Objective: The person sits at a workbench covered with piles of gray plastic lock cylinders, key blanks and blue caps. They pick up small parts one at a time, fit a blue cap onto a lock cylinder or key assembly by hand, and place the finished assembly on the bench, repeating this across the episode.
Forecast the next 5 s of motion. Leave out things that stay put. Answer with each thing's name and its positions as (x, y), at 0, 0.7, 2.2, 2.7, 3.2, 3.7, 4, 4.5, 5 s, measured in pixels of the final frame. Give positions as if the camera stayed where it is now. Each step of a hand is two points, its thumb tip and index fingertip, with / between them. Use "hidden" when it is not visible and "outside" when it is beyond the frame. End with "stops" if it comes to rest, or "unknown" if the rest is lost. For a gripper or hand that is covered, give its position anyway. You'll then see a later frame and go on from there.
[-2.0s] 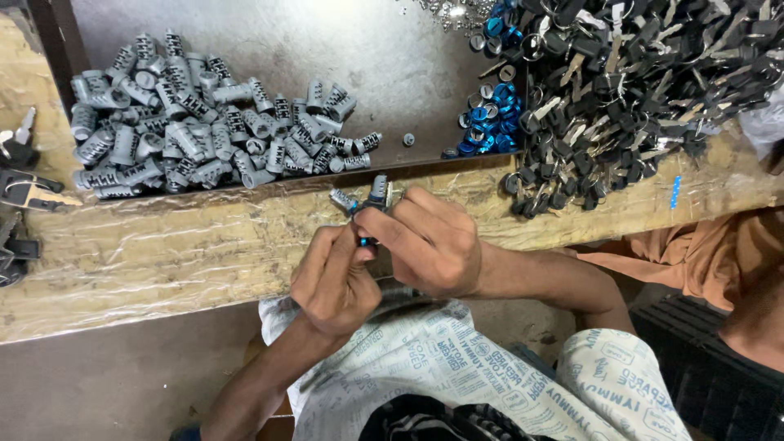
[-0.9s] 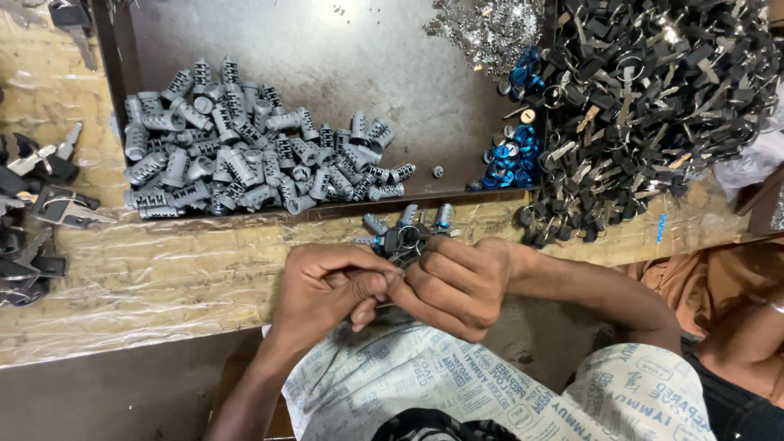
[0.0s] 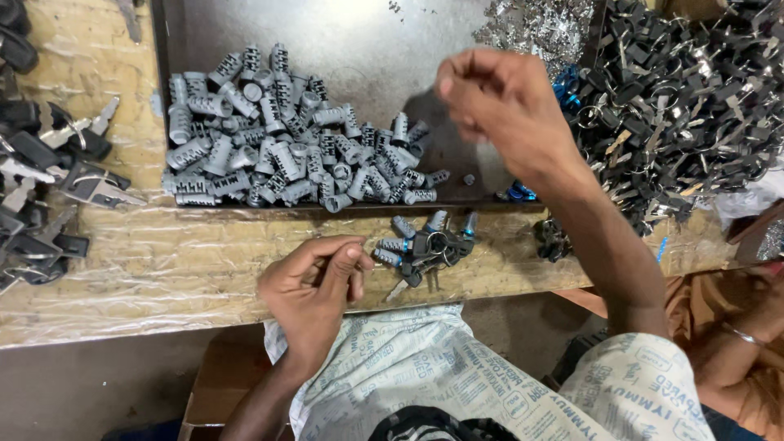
left hand: (350, 248)/(357, 240) (394, 272)/(400, 267) (354, 230)/(352, 227) (357, 226)/(358, 225) (354, 209)/(357, 213) (353, 215)/(364, 218) (416, 235)/(430, 235) (412, 254)/(428, 258) (395, 247)/(403, 237)
right hand: (444, 85)/(441, 96) (426, 267)/(408, 266) unknown

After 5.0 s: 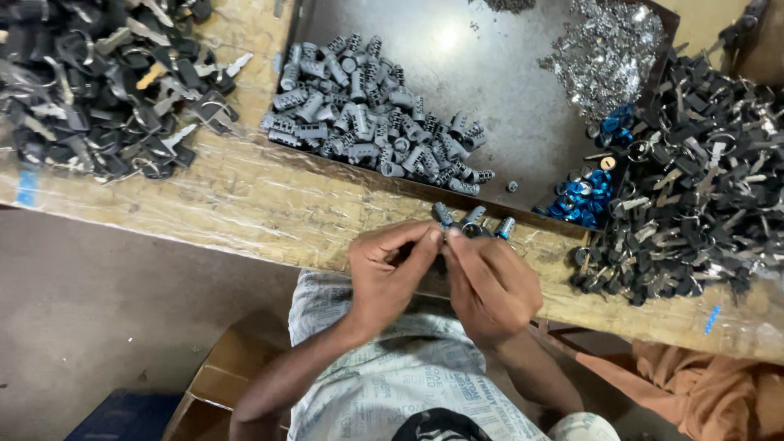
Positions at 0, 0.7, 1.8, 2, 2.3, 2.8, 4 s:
gray lock cylinder: hidden hidden (452, 256) (450, 258) (456, 258) (393, 242) (388, 234)
left hand: (432, 234)/(441, 228) (429, 236)/(437, 229) (437, 248)/(438, 256) (434, 252)/(430, 254) (456, 262)/(458, 241) (392, 238)/(396, 228) (384, 228)/(385, 214)
right hand: (447, 243)/(454, 235) (437, 244)/(443, 225) (456, 265)/(467, 244) (450, 269)/(466, 249) (452, 272)/(468, 253) (575, 177)/(584, 172) (561, 154)/(569, 136)

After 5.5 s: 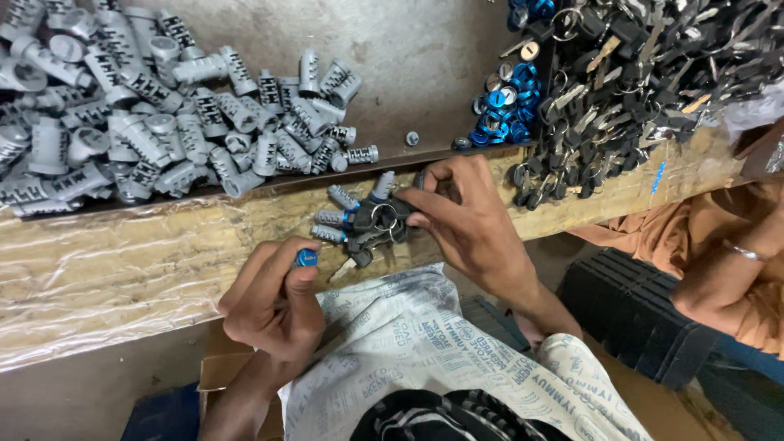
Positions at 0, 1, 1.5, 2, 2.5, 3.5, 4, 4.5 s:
bunch of black keys with lock cylinders: (371, 220) (349, 251) (399, 242) (469, 228) (414, 215) stops
gray lock cylinder: (305, 262) (308, 293) (392, 260) (408, 239) (320, 221) stops
blue metal cap: (306, 257) (304, 304) (400, 267) (368, 243) (336, 219) stops
left hand: (304, 254)/(306, 241) (316, 309)/(320, 264) (398, 266)/(399, 244) (407, 241)/(441, 216) (310, 233)/(302, 218) (311, 216)/(313, 207) (278, 218)/(292, 219) (354, 242)/(359, 241)
right hand: (408, 223)/(403, 189) (409, 282)/(389, 279) (443, 253)/(430, 248) (480, 225)/(478, 214) outside outside outside (391, 250)/(378, 244)

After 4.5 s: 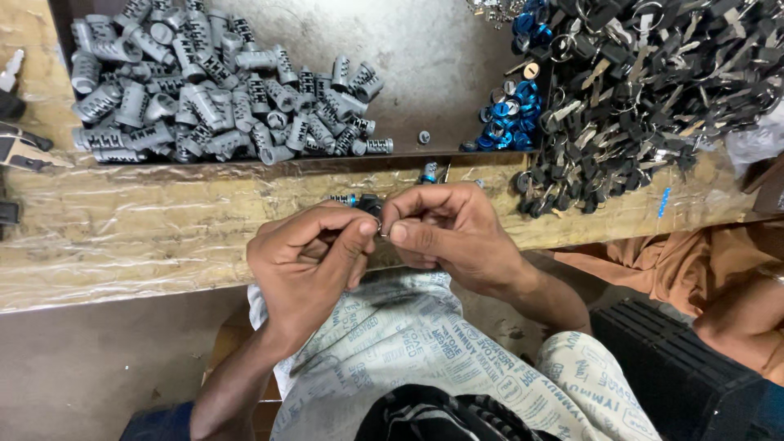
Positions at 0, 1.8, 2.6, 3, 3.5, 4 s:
left hand: (366, 223)/(371, 223) (305, 197)/(311, 202) (375, 223)/(387, 217) (373, 231)/(381, 228) (352, 231)/(365, 227) (367, 208)/(375, 202)
right hand: (400, 232)/(389, 229) outside (398, 233)/(412, 226) (393, 240)/(408, 237) (373, 235)/(384, 230) (382, 211)/(379, 192)

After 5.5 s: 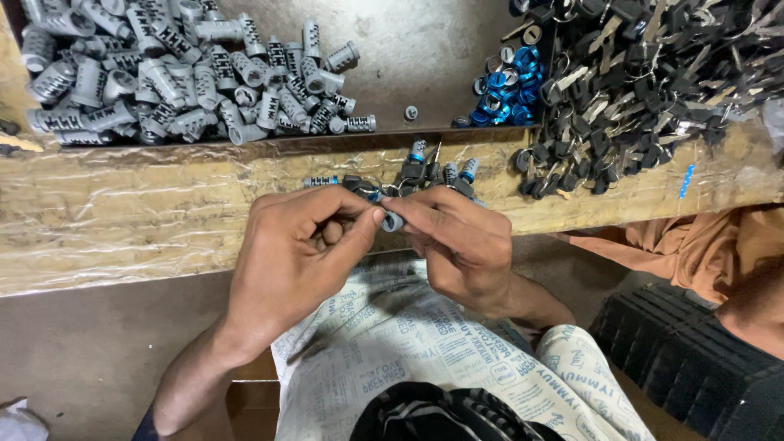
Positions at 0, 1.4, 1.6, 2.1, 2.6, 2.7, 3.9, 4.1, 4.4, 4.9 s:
bunch of black keys with lock cylinders: (416, 179) (416, 179) (416, 179) (416, 179) (416, 179) (416, 179) (425, 200) (435, 239) (384, 225) (341, 220)
gray lock cylinder: (318, 181) (318, 181) (318, 181) (318, 181) (318, 181) (318, 181) (389, 202) hidden hidden hidden
blue metal cap: (334, 180) (334, 180) (334, 180) (334, 180) (334, 180) (334, 180) (407, 211) hidden hidden hidden
gray lock cylinder: (391, 222) (325, 218) (322, 216) (316, 210) (389, 250) (390, 280) (293, 212) (345, 218) (325, 216) (391, 206)
blue metal cap: hidden hidden (444, 35) (432, 12) (396, 246) (387, 242) (296, 209) (348, 213) (328, 211) (320, 227)
left hand: (374, 218)/(370, 220) (312, 200)/(314, 197) (313, 203)/(314, 193) (307, 199)/(306, 186) (387, 250)/(379, 237) (390, 270)/(380, 260) (298, 203)/(305, 194) (346, 210)/(354, 200) (335, 213)/(337, 196) (305, 230)/(315, 207)
right hand: (423, 224)/(395, 198) (513, 1)/(524, 0) (465, 24)/(456, 11) (429, 20)/(444, 21) (406, 252)/(405, 235) (399, 287)/(395, 264) (466, 211)/(451, 201) (452, 207)/(428, 216) (380, 227)/(385, 215) (338, 230)/(337, 220)

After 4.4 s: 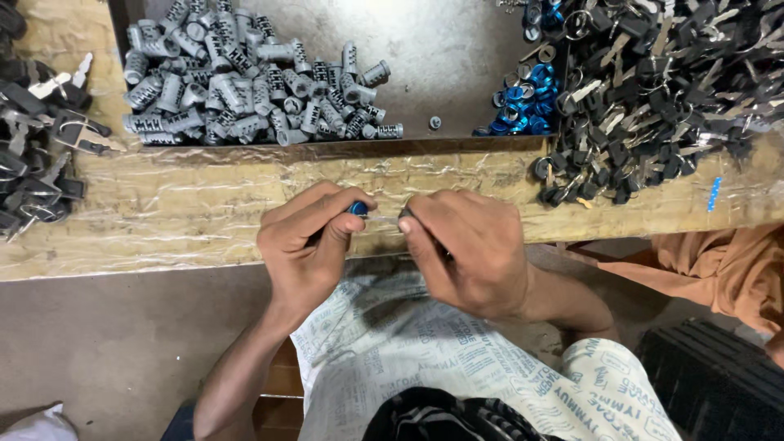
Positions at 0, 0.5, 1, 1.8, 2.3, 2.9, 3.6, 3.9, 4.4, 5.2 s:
bunch of black keys with lock cylinders: (409, 218) (369, 215) (427, 191) (417, 182) stops
gray lock cylinder: (355, 213) (415, 205) (476, 197) hidden hidden hidden hidden hidden hidden hidden
blue metal cap: (358, 208) (350, 225) hidden hidden hidden hidden hidden hidden hidden hidden
left hand: (364, 210)/(367, 195) (336, 228)/(346, 205) (424, 218)/(410, 169) (338, 186)/(339, 177) (337, 185)/(354, 184) (327, 185)/(336, 182) (326, 185)/(331, 181) (328, 185)/(336, 185) (390, 212)/(389, 207) (326, 179)/(333, 183)
right hand: (405, 221)/(410, 210) (366, 225)/(366, 215) (512, 179)/(473, 179) (434, 5)/outside (372, 100)/(366, 91) outside (347, 5)/outside (374, 50)/(380, 56) (410, 208)/(416, 200) unknown

